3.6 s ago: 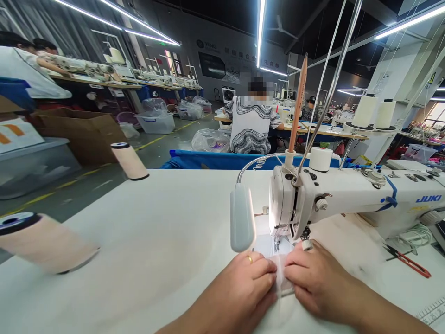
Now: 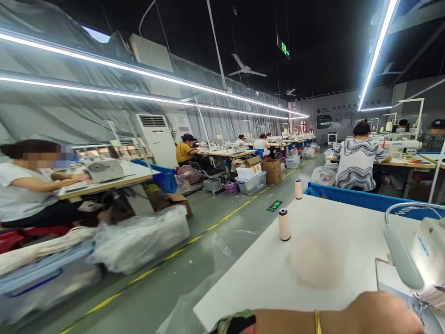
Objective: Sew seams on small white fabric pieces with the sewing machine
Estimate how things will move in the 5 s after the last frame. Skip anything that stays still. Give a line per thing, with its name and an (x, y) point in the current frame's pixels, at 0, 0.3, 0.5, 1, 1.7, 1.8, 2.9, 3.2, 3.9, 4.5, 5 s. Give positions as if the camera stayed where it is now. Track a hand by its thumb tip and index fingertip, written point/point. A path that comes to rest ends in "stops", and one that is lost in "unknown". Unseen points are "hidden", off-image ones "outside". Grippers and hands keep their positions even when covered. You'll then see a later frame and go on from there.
sheer white fabric piece: hidden outside outside (430, 332) (431, 333) (430, 332) (433, 330) (432, 331) (431, 332) (430, 331) outside
left hand: outside outside (402, 308)/(418, 325) (411, 309)/(424, 324) unknown

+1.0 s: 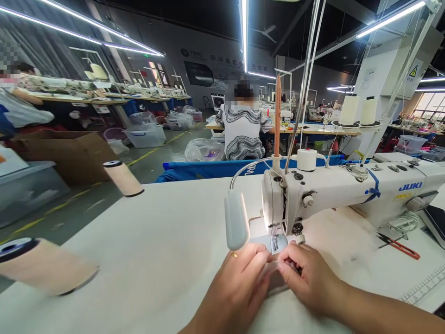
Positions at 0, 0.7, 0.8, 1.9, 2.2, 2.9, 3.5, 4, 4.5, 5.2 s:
sheer white fabric piece: (275, 271) (277, 270) (276, 270) (277, 268) (277, 268) (276, 269) (276, 270) (275, 274) (286, 319) (281, 303)
right hand: (281, 268)/(282, 273) (281, 266)/(286, 276) (281, 266)/(286, 276) (279, 269)/(277, 265) (280, 267)/(281, 273) (282, 265)/(283, 273) (281, 267)/(284, 273) (279, 271)/(278, 274) (289, 310)/(297, 314) (287, 272)/(284, 283)

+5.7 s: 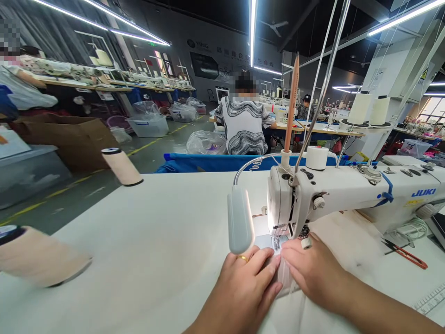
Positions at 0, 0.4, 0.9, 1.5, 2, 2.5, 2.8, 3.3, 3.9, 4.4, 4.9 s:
sheer white fabric piece: (284, 278) (284, 274) (279, 276) (281, 273) (281, 269) (279, 262) (279, 257) (277, 257) (276, 263) (275, 263) (278, 261)
left hand: (268, 276)/(281, 265) (270, 273)/(282, 261) (264, 267)/(278, 273) (269, 273)/(274, 284) (265, 273)/(273, 286) unknown
right hand: (292, 263)/(285, 269) (292, 258)/(283, 262) (281, 316)/(293, 295) (286, 294)/(293, 290) (291, 278)/(282, 281) (288, 270)/(287, 276) (288, 266)/(287, 271) (292, 265)/(281, 263) (292, 279)/(287, 284) (296, 275)/(289, 281) (295, 276)/(288, 281)

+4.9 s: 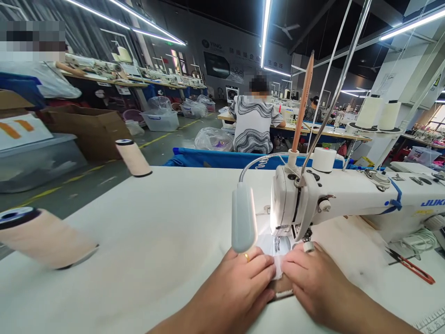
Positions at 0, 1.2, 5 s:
sheer white fabric piece: (278, 263) (277, 249) hidden
left hand: (271, 280)/(274, 283) (268, 261)/(272, 273) unknown
right hand: (294, 279)/(287, 283) (293, 263)/(281, 256) outside

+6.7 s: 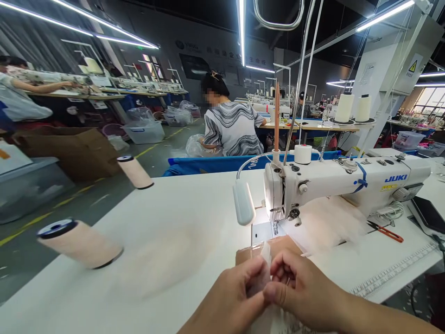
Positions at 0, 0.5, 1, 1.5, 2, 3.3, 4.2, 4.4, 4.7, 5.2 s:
sheer white fabric piece: (263, 288) (270, 283) (275, 281) (276, 278) (277, 279) (282, 264) (282, 260) (278, 261) (277, 244) (280, 241)
left hand: (278, 286)/(260, 295) (261, 301)/(249, 290) (281, 256)/(268, 266) (277, 257)/(264, 277) (276, 252)/(268, 259) (269, 255)/(277, 253) (268, 265)/(278, 253) (265, 280)/(275, 269) (266, 246)/(266, 252) (271, 243)/(272, 251)
right hand: (261, 294)/(274, 284) (274, 281)/(285, 277) (275, 265)/(283, 253) (275, 258)/(278, 256) (277, 255)/(280, 260) (286, 244)/(282, 251) (285, 246)/(284, 250) (281, 285)/(280, 267) (286, 235)/(289, 248) (285, 228)/(289, 243)

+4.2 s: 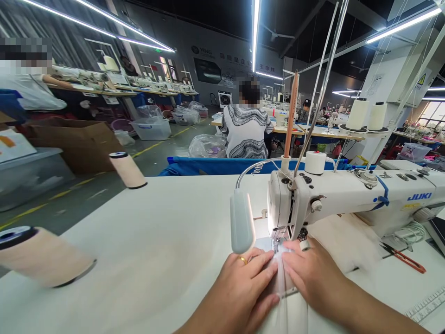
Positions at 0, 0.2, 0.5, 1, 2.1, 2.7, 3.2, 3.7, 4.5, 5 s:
sheer white fabric piece: (284, 286) (279, 288) (280, 267) (284, 263) (282, 280) (279, 265) (280, 273) (281, 267) (279, 262) (280, 258)
left hand: (267, 292)/(279, 277) (263, 313)/(275, 299) (266, 268)/(266, 277) (272, 264)/(272, 276) (260, 285)/(275, 300) (271, 265)/(274, 284) (266, 282)/(276, 300) (267, 271)/(277, 281) (263, 264)/(279, 269) (264, 258)/(275, 266)
right hand: (288, 267)/(286, 272) (281, 321)/(281, 296) (291, 257)/(293, 273) (290, 249)/(294, 268) (286, 281)/(301, 290) (288, 271)/(287, 274) (286, 297)/(295, 296) (286, 279)/(290, 283) (290, 270)/(287, 270) (288, 267)/(281, 256)

